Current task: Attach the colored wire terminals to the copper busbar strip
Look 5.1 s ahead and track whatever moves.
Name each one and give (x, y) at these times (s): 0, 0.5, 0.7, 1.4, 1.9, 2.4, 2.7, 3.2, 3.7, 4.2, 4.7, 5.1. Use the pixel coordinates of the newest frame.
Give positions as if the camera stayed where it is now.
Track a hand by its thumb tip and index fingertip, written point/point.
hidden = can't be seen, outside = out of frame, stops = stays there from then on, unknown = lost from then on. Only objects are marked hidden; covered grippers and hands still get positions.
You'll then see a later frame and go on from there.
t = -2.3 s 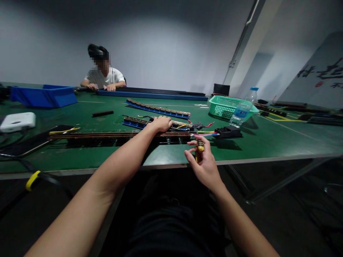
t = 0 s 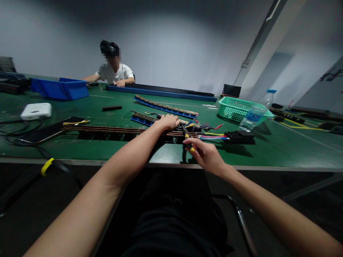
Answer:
yellow and black handled pliers: (188, 138) (204, 131) (207, 128) (194, 132) (224, 127) (215, 132) (219, 132) (227, 143) (229, 145) (216, 149) (209, 149) (218, 145)
right hand: (190, 149)/(184, 144) (208, 131)/(208, 122) (209, 125)/(210, 117) (194, 134)/(193, 130) (233, 120)/(230, 117) (211, 134)/(210, 131) (218, 130)/(218, 127) (236, 144)/(236, 133) (233, 150)/(236, 134) (212, 153)/(209, 143) (208, 165)/(201, 156) (218, 140)/(214, 138)

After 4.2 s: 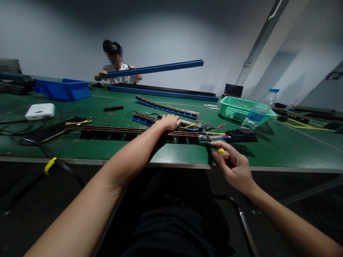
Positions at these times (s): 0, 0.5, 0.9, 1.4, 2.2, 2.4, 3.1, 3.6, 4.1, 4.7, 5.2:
yellow and black handled pliers: (218, 149) (210, 149) (220, 145) (223, 147) (204, 134) (202, 133) (189, 139) (191, 132) (207, 128) (197, 126) (193, 130)
right hand: (214, 153)/(210, 143) (210, 165)/(202, 156) (219, 139)/(216, 138) (244, 131)/(230, 136) (212, 125)/(204, 125) (207, 125)/(200, 126) (184, 146)/(179, 142) (184, 133)/(182, 132) (214, 112)/(207, 117) (189, 121)/(188, 125) (186, 129)/(185, 131)

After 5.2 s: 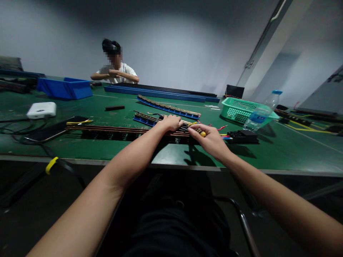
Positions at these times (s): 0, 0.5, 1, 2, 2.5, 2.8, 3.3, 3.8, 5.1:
yellow and black handled pliers: (196, 131) (212, 131) (227, 130) (228, 139) (222, 142) (212, 149) (214, 150) (226, 149) (208, 134)

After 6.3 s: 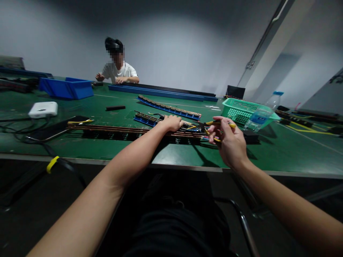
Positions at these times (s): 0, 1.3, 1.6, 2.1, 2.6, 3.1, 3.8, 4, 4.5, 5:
yellow and black handled pliers: (213, 128) (213, 136) (226, 133) (228, 133) (219, 138) (237, 138) (221, 149) (216, 150) (218, 153) (225, 151)
right hand: (220, 118)/(213, 121) (212, 134)/(207, 130) (236, 126)/(230, 124) (238, 123)/(233, 125) (214, 139)/(213, 137) (245, 134)/(241, 128) (216, 154)/(213, 146) (217, 159)/(208, 151) (214, 162)/(211, 154) (235, 135)/(224, 139)

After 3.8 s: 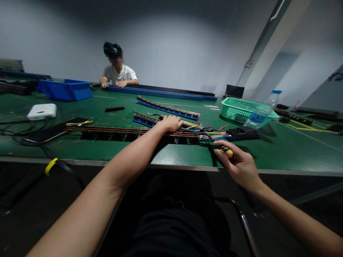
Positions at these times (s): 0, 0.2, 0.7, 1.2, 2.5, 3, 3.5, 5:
yellow and black handled pliers: (221, 148) (215, 149) (218, 153) (224, 150) (206, 135) (201, 132) (210, 129) (192, 140)
right hand: (216, 154)/(213, 146) (217, 158)/(207, 151) (213, 161)/(211, 153) (234, 134)/(224, 139) (217, 126)/(204, 128) (196, 129)/(192, 131) (219, 115)/(211, 119) (185, 146)/(184, 142)

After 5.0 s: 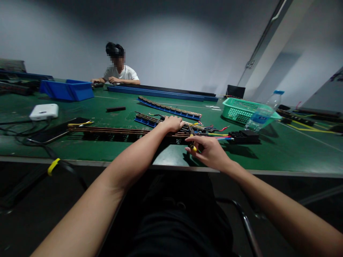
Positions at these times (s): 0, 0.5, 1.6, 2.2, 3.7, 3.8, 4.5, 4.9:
yellow and black handled pliers: (193, 141) (231, 134) (235, 137) (237, 148) (229, 151) (228, 150) (213, 140) (202, 136)
right hand: (187, 147)/(186, 143) (239, 130)/(235, 125) (243, 131)/(238, 128) (248, 147)/(241, 140) (251, 134)/(233, 140) (249, 135)/(233, 140) (207, 150)/(213, 135) (196, 140)/(195, 134)

